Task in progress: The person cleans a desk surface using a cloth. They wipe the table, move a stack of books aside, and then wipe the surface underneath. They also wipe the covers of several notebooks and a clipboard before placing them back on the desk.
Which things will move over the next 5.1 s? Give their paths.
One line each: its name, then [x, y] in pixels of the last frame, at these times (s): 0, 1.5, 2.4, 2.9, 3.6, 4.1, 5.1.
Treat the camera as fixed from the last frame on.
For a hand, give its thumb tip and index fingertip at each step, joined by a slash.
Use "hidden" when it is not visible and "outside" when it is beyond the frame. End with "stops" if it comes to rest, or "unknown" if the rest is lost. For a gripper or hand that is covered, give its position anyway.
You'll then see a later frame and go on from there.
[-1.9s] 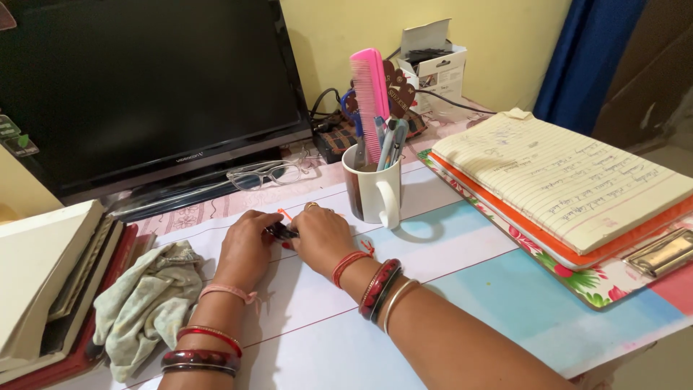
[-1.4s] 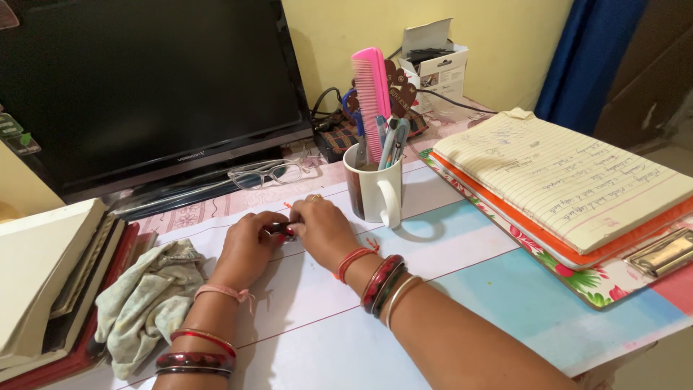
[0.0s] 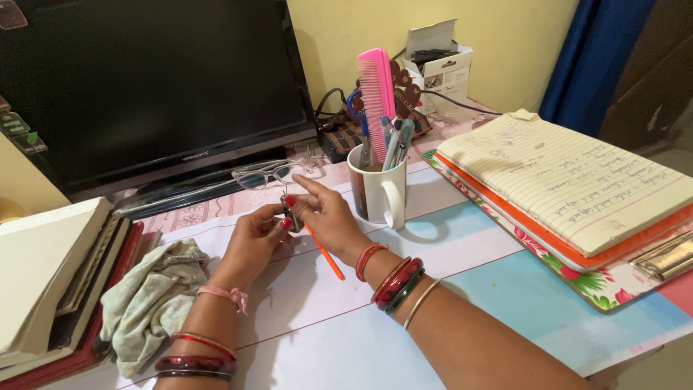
orange crochet hook: [323, 250] [323, 250] [323, 250] [306, 249] [281, 185] [349, 113] [377, 116]
small black clip with metal tip: [291, 217] [299, 214] [321, 194] stops
left hand: [287, 224]/[293, 209] [275, 196]/[275, 194] [313, 236]/[310, 226] [302, 241]/[286, 219] [270, 183]/[265, 183] [327, 113]/[319, 107] [345, 139]/[329, 136]
right hand: [291, 206]/[292, 179] [290, 229]/[293, 210] [314, 201]/[318, 191] [315, 203]/[316, 191] [318, 201]/[320, 190] stops

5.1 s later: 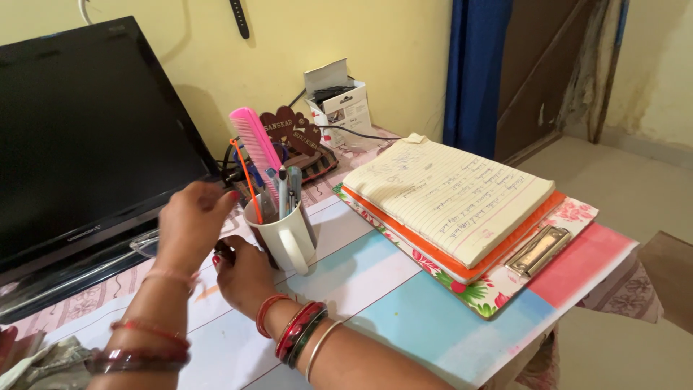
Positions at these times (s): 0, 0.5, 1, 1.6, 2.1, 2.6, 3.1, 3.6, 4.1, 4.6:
grey-green cloth with black trim: [52, 368] [52, 368] [52, 368] [52, 368] [52, 368] outside outside outside outside [177, 307]
white and brown mug holding combs and pens: [281, 232] [281, 232] [281, 232] [281, 232] [281, 232] [281, 232] [281, 232] [281, 232] [281, 232] [266, 245]
small black clip with metal tip: [224, 251] [210, 236] [197, 224] [252, 208] hidden hidden hidden hidden hidden hidden
left hand: [232, 195]/[219, 193] [205, 244]/[194, 220] [193, 224]/[174, 202] [259, 220]/[247, 197] [265, 221]/[266, 215] [274, 222]/[270, 218] [229, 206]/[218, 203] [109, 334]/[58, 337] [145, 324]/[141, 322] [275, 239]/[255, 195]
right hand: [219, 256]/[220, 245] [202, 248]/[209, 234] [233, 234]/[219, 197] [316, 179]/[331, 165] [313, 180]/[325, 167] [313, 182]/[321, 170] [287, 179]/[312, 146] [209, 241]/[191, 211] [191, 251]/[178, 209] [234, 200]/[278, 155]

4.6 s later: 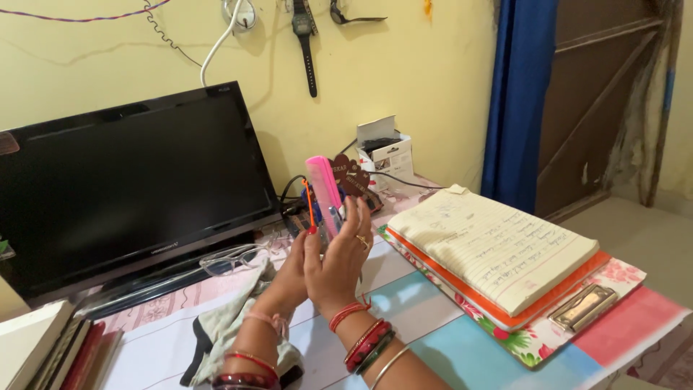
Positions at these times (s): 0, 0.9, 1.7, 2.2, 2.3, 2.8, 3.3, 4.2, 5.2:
grey-green cloth with black trim: [230, 330] [230, 330] [230, 330] [230, 330] [230, 330] [230, 330] hidden hidden [271, 298]
white and brown mug holding combs and pens: [330, 271] [341, 264] [347, 236] [353, 207] [351, 169] [320, 135] [322, 163] [319, 164] [323, 169]
left hand: [332, 268]/[317, 229] [346, 276]/[322, 253] [337, 265]/[315, 230] [324, 232]/[315, 226] [313, 189]/[309, 180] [301, 138]/[295, 136] [309, 171]/[312, 169] [305, 180]/[311, 167] [274, 251]/[266, 242]
right hand: [312, 230]/[350, 198] [382, 219]/[373, 219] [349, 204]/[342, 204] [346, 205]/[344, 207] [340, 213]/[345, 212] [338, 209]/[343, 203] [339, 208]/[346, 203] [338, 208]/[348, 200] [325, 244]/[331, 241]

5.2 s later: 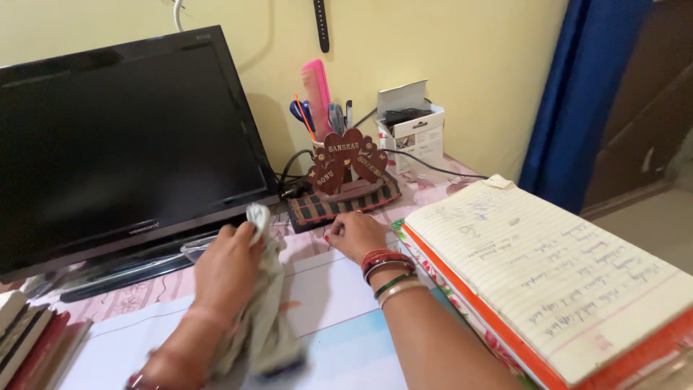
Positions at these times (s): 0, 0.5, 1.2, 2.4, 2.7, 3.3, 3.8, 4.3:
grey-green cloth with black trim: [260, 298] [277, 328] outside outside outside outside outside [301, 298]
left hand: [262, 248]/[255, 235] [296, 301]/[306, 274] outside outside outside outside outside/[306, 368] [336, 296]/[322, 266]
right hand: [328, 239]/[336, 235] [339, 266]/[336, 245] outside outside outside outside outside/[359, 348] [424, 324]/[425, 294]

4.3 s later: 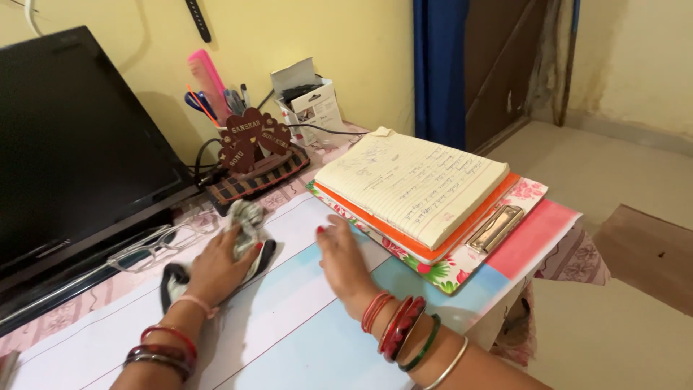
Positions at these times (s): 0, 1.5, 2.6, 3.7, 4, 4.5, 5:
grey-green cloth with black trim: [230, 251] [114, 320] [53, 336] [34, 385] [159, 315] [282, 231] [356, 265]
left hand: [260, 243]/[244, 225] [152, 319]/[135, 297] [81, 335]/[65, 320] [60, 379]/[32, 351] [196, 320]/[182, 296] [304, 237]/[296, 221] [389, 288]/[371, 249]
right hand: [321, 234]/[326, 220] [278, 295]/[279, 265] [152, 371]/[151, 331] [143, 333]/[160, 300] [157, 286]/[183, 246] [357, 201]/[364, 176] [367, 176]/[364, 171]

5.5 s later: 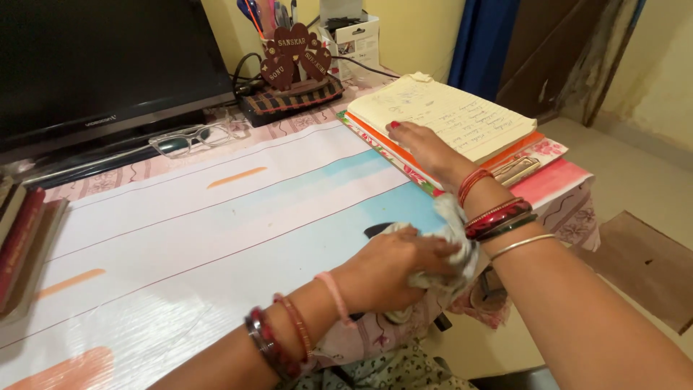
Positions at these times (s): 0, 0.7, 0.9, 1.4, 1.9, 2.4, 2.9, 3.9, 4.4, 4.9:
grey-green cloth with black trim: [433, 258] [215, 184] [270, 192] [293, 271] [23, 378] outside [84, 281] outside outside outside
left hand: [417, 289]/[457, 276] [244, 192]/[229, 170] [291, 211]/[290, 184] [342, 318]/[353, 257] [77, 377]/[70, 333] outside [143, 265]/[120, 232] outside outside outside
right hand: [391, 128]/[384, 137] [342, 171]/[337, 162] [347, 162]/[345, 155] [323, 188]/[330, 171] [131, 342]/[136, 289] [125, 352]/[126, 298] [123, 361]/[133, 311] [122, 352]/[138, 284] [123, 350]/[141, 288] outside/[12, 245]

